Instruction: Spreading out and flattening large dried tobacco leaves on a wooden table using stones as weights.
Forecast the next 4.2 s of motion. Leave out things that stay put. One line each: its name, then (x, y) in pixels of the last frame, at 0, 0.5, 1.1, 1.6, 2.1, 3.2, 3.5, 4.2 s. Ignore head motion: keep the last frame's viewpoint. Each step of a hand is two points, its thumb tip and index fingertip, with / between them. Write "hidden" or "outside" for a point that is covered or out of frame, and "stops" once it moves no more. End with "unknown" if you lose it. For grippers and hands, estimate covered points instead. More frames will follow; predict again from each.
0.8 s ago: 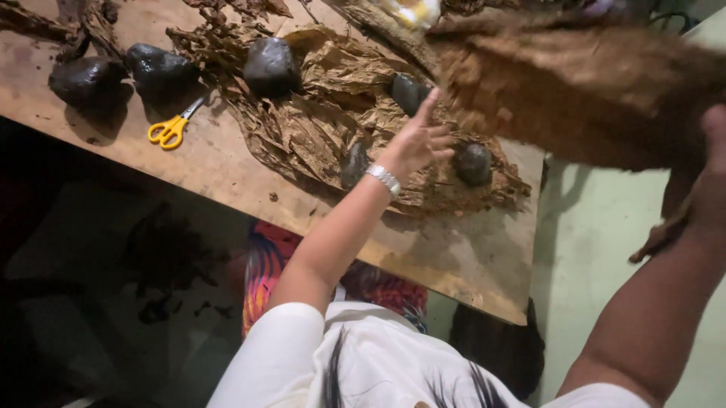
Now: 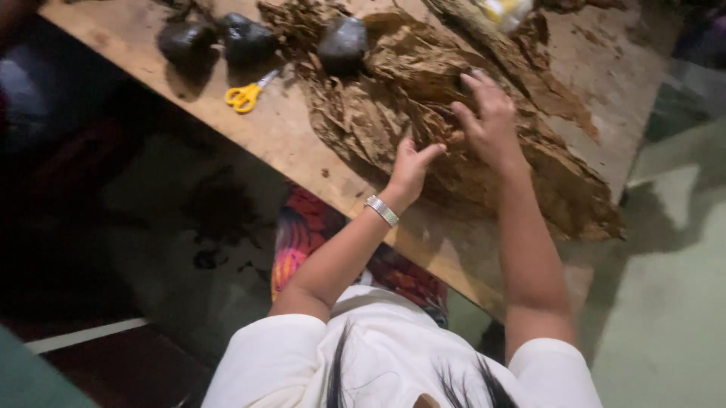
large dried tobacco leaf: (505, 153) (487, 157) (490, 160) (500, 147) (475, 146) (472, 117) (474, 128) (481, 121)
large dark angular stone: (343, 45) (343, 45) (343, 45) (343, 45) (340, 40) outside outside (355, 22)
left hand: (445, 144)/(417, 129) (430, 133)/(417, 115) (400, 145)/(416, 95) (396, 109)/(392, 74) (388, 101)/(377, 80) (369, 43)/outside (346, 47)/(336, 2) (338, 56)/(338, 3)
right hand: (457, 106)/(464, 77) (427, 100)/(426, 100) (437, 70)/(438, 67) (421, 45)/(418, 40) (330, 62)/(332, 29) outside outside (338, 34)/(344, 4)

